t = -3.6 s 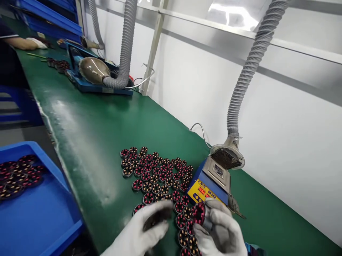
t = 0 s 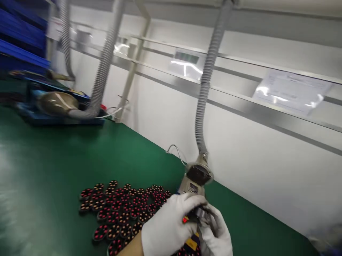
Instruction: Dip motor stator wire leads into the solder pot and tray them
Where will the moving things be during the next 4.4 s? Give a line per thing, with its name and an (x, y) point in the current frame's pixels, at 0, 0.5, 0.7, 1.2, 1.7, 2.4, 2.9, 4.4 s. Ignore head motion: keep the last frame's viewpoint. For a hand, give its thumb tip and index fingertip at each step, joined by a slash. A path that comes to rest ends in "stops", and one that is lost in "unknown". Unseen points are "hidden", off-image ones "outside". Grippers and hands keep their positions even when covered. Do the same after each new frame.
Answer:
round motor stator with copper windings: (200, 213) (203, 219) (201, 212) (197, 209) (194, 211) (200, 210) (196, 212) (193, 213)
left hand: (189, 224)/(205, 201) (192, 211)/(205, 212) (189, 207)/(203, 207) (188, 191)/(193, 197) (205, 215)/(205, 207) (191, 195)/(191, 191) (188, 188)/(187, 192) (196, 198)/(195, 189)
right hand: (204, 218)/(204, 209) (221, 214)/(219, 217) (215, 218)/(217, 205) (203, 211)/(195, 201) (198, 209)/(193, 202) (207, 207)/(198, 201) (205, 206)/(192, 204) (188, 216)/(200, 216)

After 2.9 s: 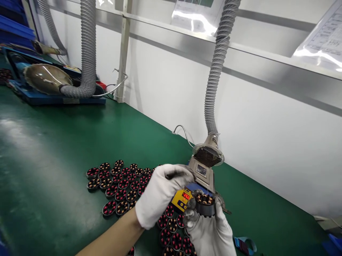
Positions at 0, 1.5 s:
left hand: (196, 178)/(194, 182) (207, 191)/(204, 179)
right hand: (217, 199)/(200, 194) (195, 205)/(211, 209)

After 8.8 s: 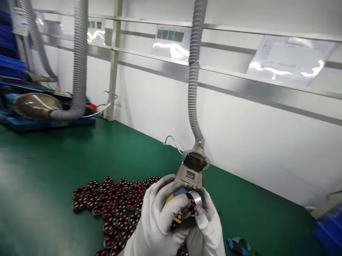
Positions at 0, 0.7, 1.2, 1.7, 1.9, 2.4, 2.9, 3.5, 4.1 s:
round motor stator with red windings: (193, 203) (190, 214) (190, 197) (187, 200) (182, 200) (183, 198) (184, 198) (183, 192) (184, 202)
left hand: (181, 209)/(187, 193) (189, 208)/(195, 204) (184, 199)/(192, 192) (179, 217)/(190, 185) (188, 207)/(190, 197) (183, 188)/(181, 192) (189, 208)/(190, 195) (173, 187)/(170, 184) (176, 181)/(177, 175)
right hand: (193, 204)/(190, 190) (205, 209)/(203, 212) (189, 199)/(188, 188) (197, 197)/(187, 190) (190, 200)/(185, 192) (191, 199)/(187, 189) (193, 195)/(186, 189) (184, 201)/(191, 189) (175, 204)/(190, 201)

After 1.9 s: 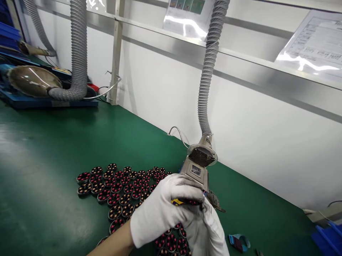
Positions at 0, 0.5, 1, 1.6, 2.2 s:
round motor stator with red windings: (196, 203) (198, 202) (200, 202) (199, 196) (197, 205)
left hand: (206, 215)/(209, 204) (202, 194)/(199, 198) (209, 217)/(210, 203) (191, 192)/(187, 188) (193, 184)/(192, 175)
right hand: (203, 203)/(195, 191) (206, 203)/(199, 189) (210, 199)/(200, 190) (196, 203)/(203, 189) (186, 204)/(207, 206)

